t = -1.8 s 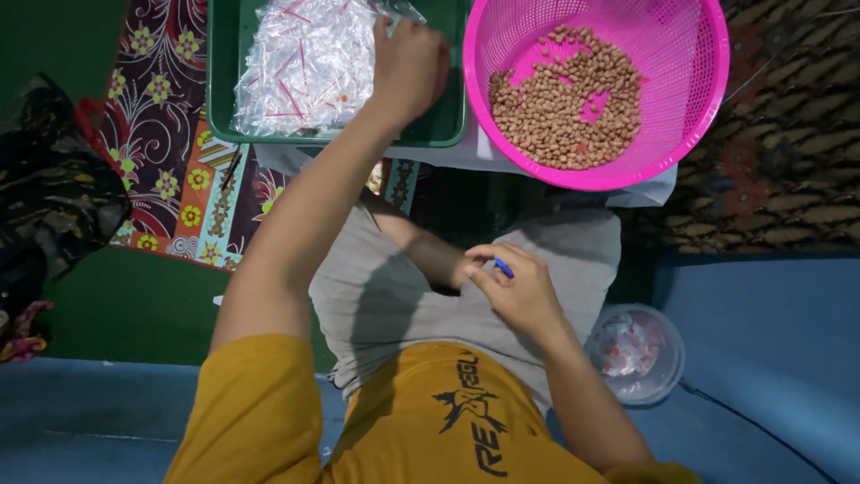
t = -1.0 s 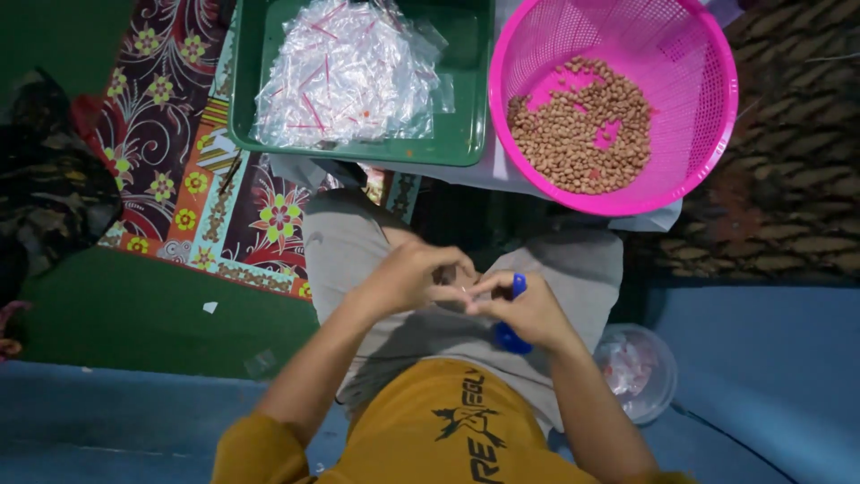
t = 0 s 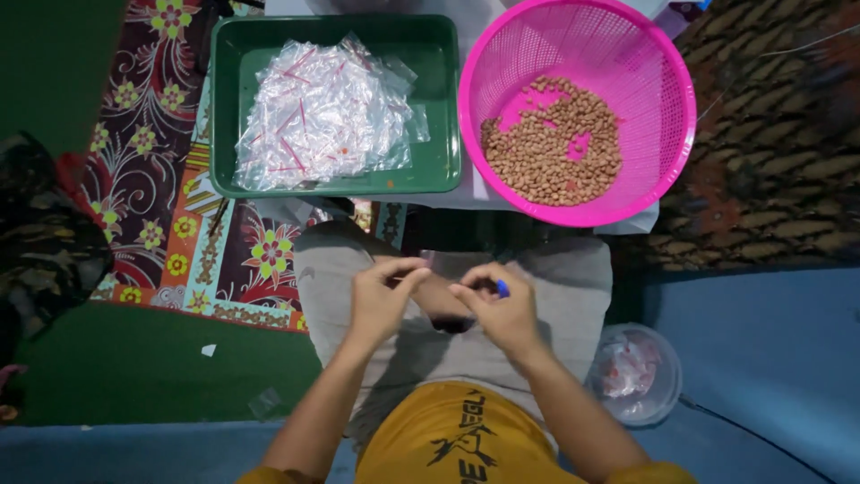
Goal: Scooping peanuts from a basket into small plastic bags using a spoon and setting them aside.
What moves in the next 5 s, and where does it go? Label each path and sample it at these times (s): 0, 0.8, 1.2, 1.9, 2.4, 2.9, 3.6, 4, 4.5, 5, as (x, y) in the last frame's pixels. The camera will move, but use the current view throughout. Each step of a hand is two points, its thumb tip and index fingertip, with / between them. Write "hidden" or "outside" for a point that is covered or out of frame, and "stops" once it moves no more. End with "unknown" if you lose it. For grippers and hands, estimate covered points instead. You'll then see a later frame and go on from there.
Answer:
blue plastic spoon: (503, 289) (507, 284) (500, 285) (491, 283) (539, 297) (643, 153) (548, 134) (578, 130) (586, 134) (591, 140)
small clear zip bag: (430, 265) (454, 251) (431, 262) (446, 268) (451, 276) (416, 250) (417, 259) (416, 259) (417, 261) (417, 246)
left hand: (428, 270)/(423, 260) (461, 284)/(459, 276) (455, 286)/(451, 280) (443, 291)/(443, 284) (441, 295)/(444, 291) (400, 267)/(400, 257) (409, 273)/(408, 260) (412, 274)/(409, 265) (412, 276)/(411, 266) (408, 260)/(407, 252)
right hand: (448, 286)/(464, 281) (455, 283)/(463, 277) (447, 285)/(452, 277) (458, 282)/(459, 279) (471, 278)/(472, 275) (728, 191)/(694, 170) (587, 145)/(574, 130) (615, 149)/(607, 130) (624, 151)/(613, 134) (636, 161)/(622, 142)

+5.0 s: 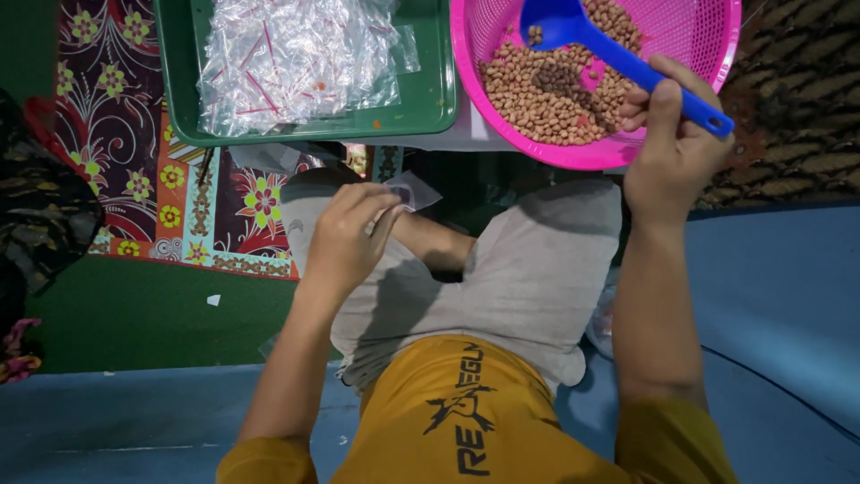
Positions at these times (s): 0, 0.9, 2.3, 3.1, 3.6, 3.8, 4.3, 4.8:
blue plastic spoon: (615, 59) (518, 155) (508, 258) (534, 241) (536, 253) (537, 252) (529, 260) (527, 248)
small clear zip bag: (410, 194) (414, 178) (447, 246) (464, 234) hidden hidden hidden hidden
left hand: (401, 209)/(399, 201) (406, 190)/(386, 179) (449, 251)/(449, 234) (460, 236)/(464, 226) unknown
right hand: (669, 85)/(653, 62) (589, 190)/(575, 166) (463, 248)/(459, 243) (483, 248)/(496, 222) (495, 257)/(499, 240) (501, 256)/(503, 244) (494, 258)/(496, 245) (485, 251)/(488, 228)

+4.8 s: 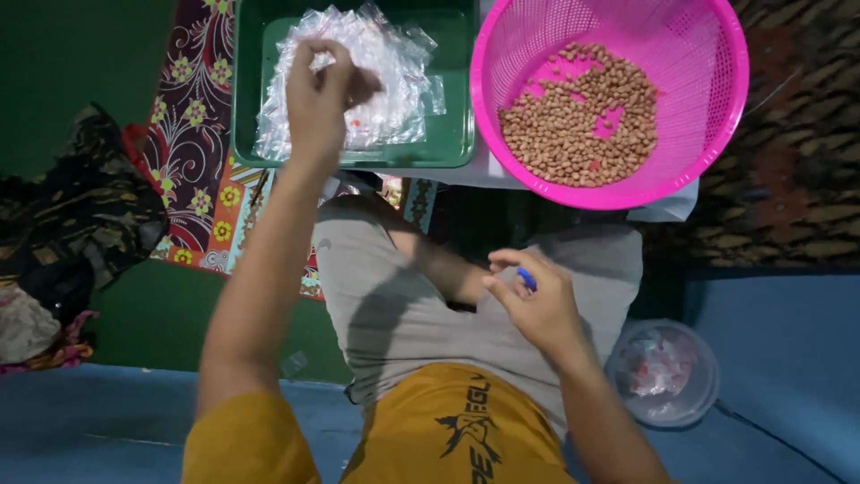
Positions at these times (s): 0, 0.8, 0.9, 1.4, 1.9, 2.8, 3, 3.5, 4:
blue plastic spoon: (527, 280) (509, 310) (512, 304) (504, 270) (504, 272) (540, 297) (565, 287) (540, 290) (674, 109)
small clear zip bag: (336, 74) (449, 275) (453, 274) (457, 240) (443, 246) (469, 242) (468, 245) (464, 272) (419, 228)
left hand: (348, 58)/(352, 64) (445, 292)/(447, 259) (441, 273)/(437, 260) (437, 254)/(436, 244) (463, 277)/(456, 266) (461, 268)/(463, 257) (459, 269)/(471, 270) (445, 290)/(453, 282) (406, 248)/(415, 243)
right hand: (487, 279)/(491, 258) (460, 279)/(460, 272) (469, 269)/(470, 261) (460, 262)/(479, 257) (454, 271)/(461, 259) (481, 261)/(483, 264) (487, 266)/(494, 271) (481, 282)/(486, 282) (726, 113)/(707, 101)

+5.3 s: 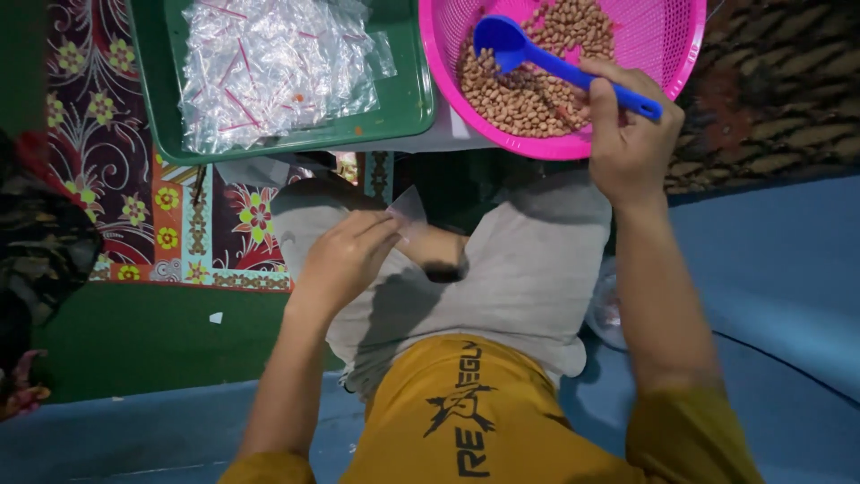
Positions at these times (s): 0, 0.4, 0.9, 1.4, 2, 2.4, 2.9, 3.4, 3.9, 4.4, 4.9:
blue plastic spoon: (554, 66) (576, 52) (570, 87) (453, 201) (536, 235) (492, 236) (494, 249) (520, 229) (513, 241) (507, 251) (503, 253)
small clear zip bag: (407, 214) (412, 215) (393, 200) (399, 177) (415, 199) (437, 231) (452, 240) hidden hidden hidden hidden
small clear zip bag: hidden hidden hidden hidden hidden hidden hidden hidden hidden (384, 64) (434, 185)
left hand: (396, 239)/(401, 225) (400, 239)/(401, 227) (388, 213)/(388, 202) (398, 188)/(369, 179) (415, 205)/(401, 203) (440, 240)/(439, 219) (450, 240)/(446, 245) outside (352, 68)/(349, 46) (394, 78)/(393, 79) (429, 165)/(436, 163)
right hand: (600, 80)/(583, 65) (630, 74)/(608, 54) (639, 101)/(614, 87) (494, 263)/(487, 237) (560, 254)/(540, 230) (450, 235)/(451, 227) (454, 238)/(454, 240) (476, 229)/(483, 201) (476, 245)/(473, 231) (470, 256)/(468, 244) (453, 238)/(482, 170)

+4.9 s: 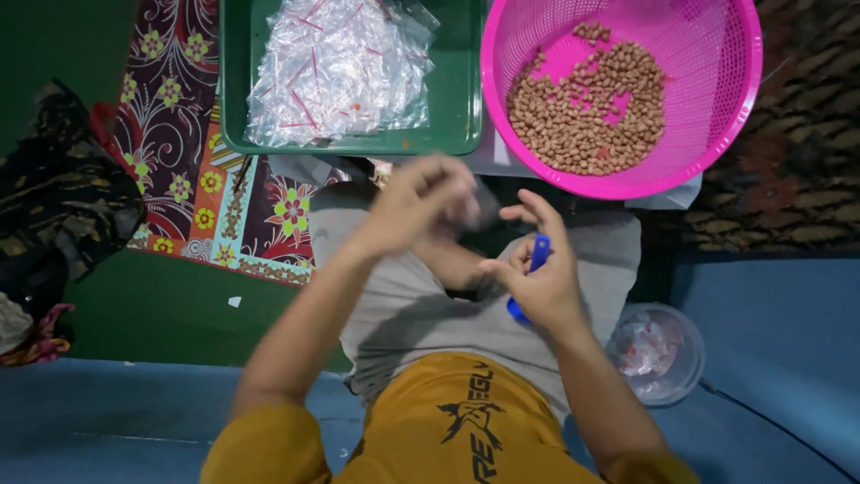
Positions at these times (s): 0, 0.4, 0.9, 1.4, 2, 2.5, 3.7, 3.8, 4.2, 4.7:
blue plastic spoon: (529, 280) (521, 300) (510, 291) (509, 289) (510, 260) (549, 300) (605, 97) (609, 96) (623, 95) (564, 175)
small clear zip bag: (473, 204) (473, 250) (458, 217) (458, 218) (471, 232) (463, 252) (453, 237) (451, 237) (446, 233) (443, 198)
left hand: (471, 185)/(478, 184) (466, 281)/(467, 235) (461, 248)/(450, 227) (468, 255)/(465, 248) (457, 253)/(461, 247) (454, 269)/(458, 263) (428, 253)/(443, 240) (428, 252)/(443, 241) (438, 246)/(441, 236) (438, 208)/(424, 189)
right hand: (482, 258)/(520, 197) (477, 257)/(487, 250) (472, 253)/(488, 249) (464, 256)/(475, 247) (477, 255)/(482, 260) (522, 259)/(516, 264) (645, 118)/(633, 99) (652, 119)/(639, 97) (670, 119)/(659, 100) (630, 218)/(619, 193)

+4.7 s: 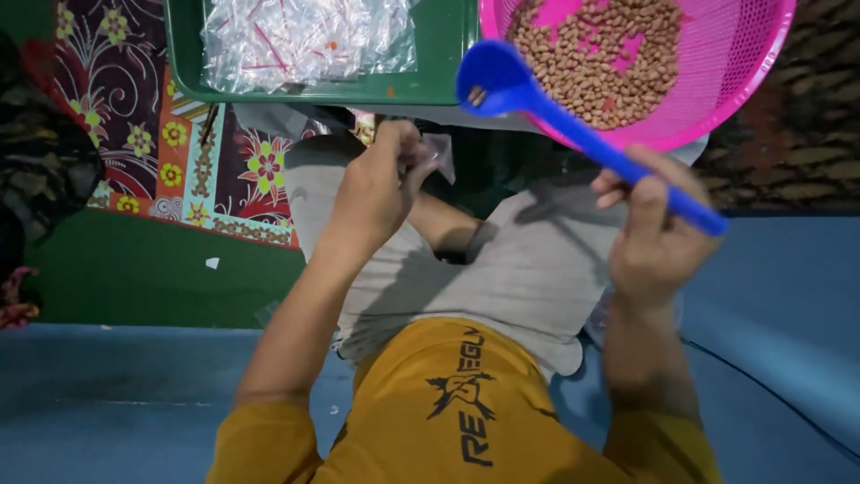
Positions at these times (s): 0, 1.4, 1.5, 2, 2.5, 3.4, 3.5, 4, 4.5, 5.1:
blue plastic spoon: (575, 132) (535, 234) (535, 233) (536, 231) (551, 227) (533, 240) (532, 239) (523, 233) (500, 230) (503, 270)
small clear zip bag: (435, 156) (480, 217) (483, 214) (490, 221) hidden hidden hidden hidden hidden hidden
small clear zip bag: hidden hidden hidden hidden hidden hidden hidden outside outside (449, 228)
left hand: (430, 167)/(414, 146) (477, 223)/(484, 200) (482, 219)/(486, 205) (484, 220)/(485, 215) unknown
right hand: (647, 182)/(634, 152) (488, 221)/(490, 214) (490, 220)/(492, 211) (495, 222)/(503, 213) (507, 224)/(517, 200) (497, 242)/(500, 224) (496, 242)/(499, 224) (479, 230)/(480, 216) (460, 232)/(458, 222) (459, 230)/(462, 219)

